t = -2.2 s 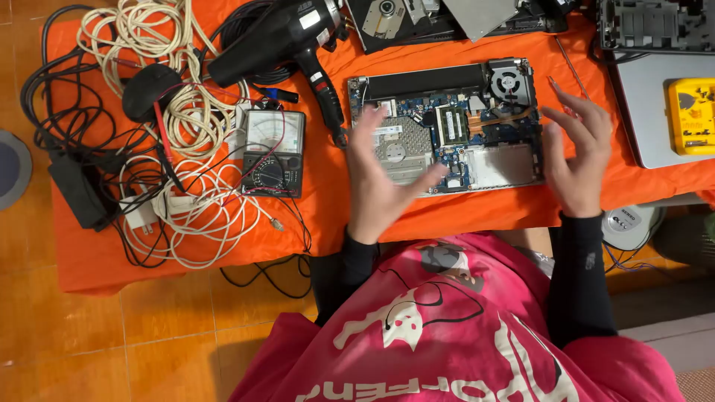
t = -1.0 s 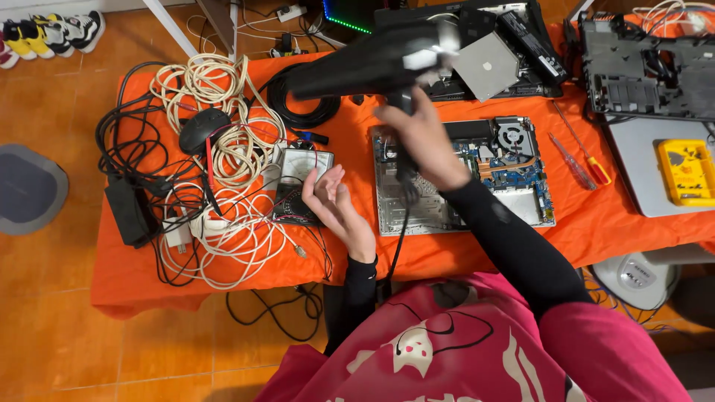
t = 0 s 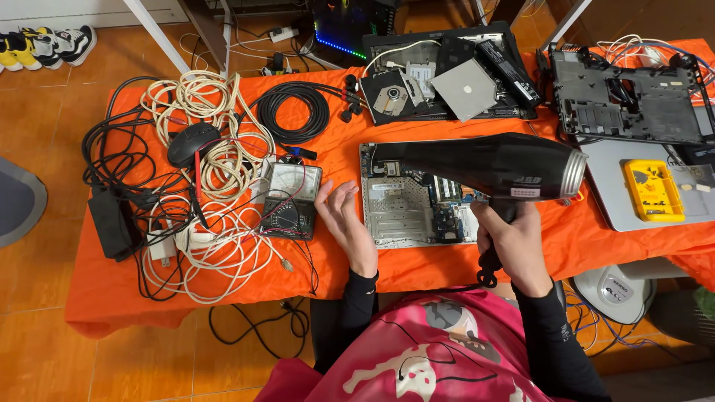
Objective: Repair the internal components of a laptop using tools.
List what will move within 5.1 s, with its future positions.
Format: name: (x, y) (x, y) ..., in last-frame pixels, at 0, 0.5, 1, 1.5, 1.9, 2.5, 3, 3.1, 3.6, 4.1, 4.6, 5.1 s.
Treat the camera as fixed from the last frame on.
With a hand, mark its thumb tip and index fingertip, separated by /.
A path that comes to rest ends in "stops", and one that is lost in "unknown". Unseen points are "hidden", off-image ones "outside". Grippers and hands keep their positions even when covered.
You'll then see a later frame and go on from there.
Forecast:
black hair dryer: (500, 169) (472, 168) (475, 172) (493, 161) (463, 175) (468, 175) (463, 171) (459, 166) (476, 175) (462, 177) (471, 178) (478, 181)
left hand: (348, 197)/(332, 183) (349, 198)/(341, 186) (349, 197)/(339, 187) stops
right hand: (477, 203)/(482, 218) (458, 206)/(465, 215) (461, 209)/(467, 216) (476, 198)/(483, 207) (450, 212)/(453, 209) (453, 211)/(453, 208) (451, 206)/(451, 199) (446, 206)/(449, 203) (452, 212)/(453, 204) (446, 215)/(449, 202) (452, 214)/(453, 208) (457, 217)/(460, 209)

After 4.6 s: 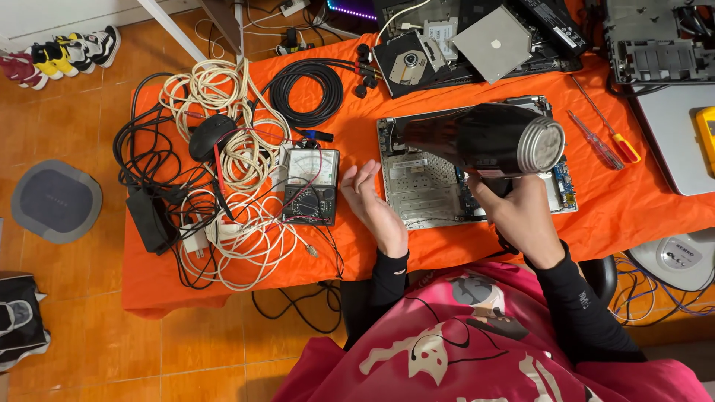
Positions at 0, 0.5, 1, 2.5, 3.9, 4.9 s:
black hair dryer: (488, 141) (498, 142) (497, 142) (528, 138) (544, 146) (599, 136)
right hand: (474, 181)/(474, 174) (480, 185)/(483, 176) (479, 186)/(481, 176) (503, 182)/(510, 177) (517, 189)/(527, 203) (563, 182)/(573, 208)

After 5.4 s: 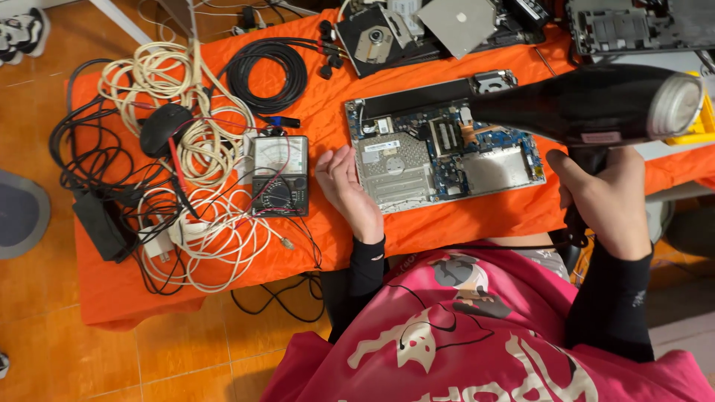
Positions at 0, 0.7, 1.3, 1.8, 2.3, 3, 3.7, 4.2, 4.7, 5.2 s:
black hair dryer: (590, 107) (600, 99) (610, 98) (609, 98) (608, 100) stops
right hand: (554, 156)/(566, 183) (565, 142)/(574, 155) (575, 143)/(584, 153) (573, 143)/(583, 151) (574, 144)/(585, 154) (573, 145)/(585, 159) (572, 147)/(581, 163) (572, 145)/(582, 159) (571, 145)/(579, 159) (570, 147)/(580, 168)

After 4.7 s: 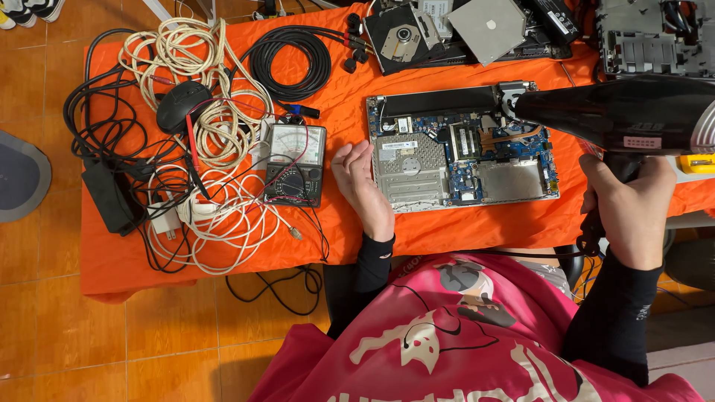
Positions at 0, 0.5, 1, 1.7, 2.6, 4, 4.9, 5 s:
black hair dryer: (628, 116) (627, 116) (628, 117) (628, 116) (629, 117) (634, 93) stops
right hand: (589, 157)/(596, 172) (588, 159)/(595, 181) (589, 159)/(597, 177) (589, 160)/(596, 178) (590, 160)/(598, 175) (596, 138)/(607, 150) (594, 135)/(604, 146) (594, 134)/(605, 142)

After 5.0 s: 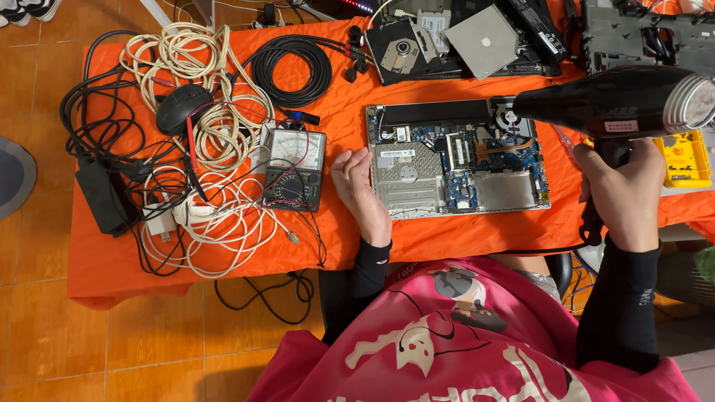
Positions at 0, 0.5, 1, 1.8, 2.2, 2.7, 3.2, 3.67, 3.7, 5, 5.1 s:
black hair dryer: (617, 105) (603, 98) (614, 104) (620, 113) (623, 117) (627, 121) (625, 134) (628, 156) stops
right hand: (581, 146)/(591, 154) (571, 141)/(578, 146) (579, 147)/(588, 152) (586, 155)/(594, 169) (588, 159)/(596, 176) (590, 161)/(597, 179) (591, 174)/(599, 186) (592, 196)/(602, 226) (591, 197)/(601, 223) (601, 203)/(613, 196) (601, 201)/(615, 192)

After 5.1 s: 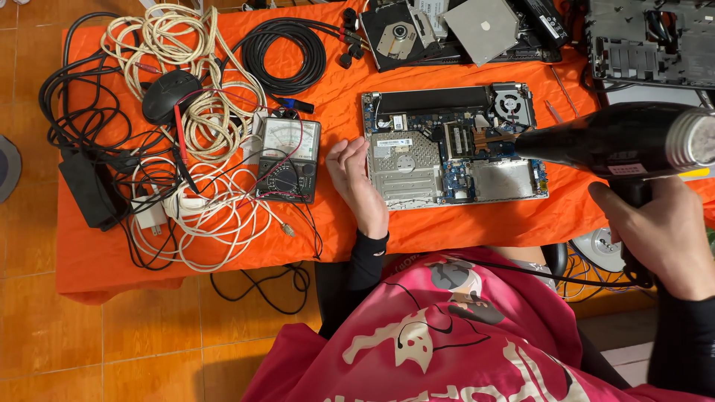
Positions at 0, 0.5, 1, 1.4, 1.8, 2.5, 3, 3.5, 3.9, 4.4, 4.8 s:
black hair dryer: (623, 143) (626, 139) (622, 154) (630, 160) (627, 171) (560, 158) (504, 170) (488, 179) (473, 176) (471, 154) (477, 142)
left hand: (352, 155)/(346, 141) (351, 155)/(345, 142) (353, 155)/(346, 143) (354, 155)/(348, 142) (355, 157)/(344, 146) (354, 157)/(348, 144) (367, 157)/(358, 136) (354, 152)/(355, 135) (346, 153)/(354, 136) stops
right hand: (599, 191)/(612, 181) (606, 196)/(635, 209) (612, 210)/(617, 201) (624, 218)/(635, 206) (619, 222)/(633, 215) (560, 214)/(597, 228) (501, 215)/(494, 184) (489, 224)/(485, 196) (476, 218)/(469, 192) (470, 202)/(470, 186) (470, 191)/(470, 178)

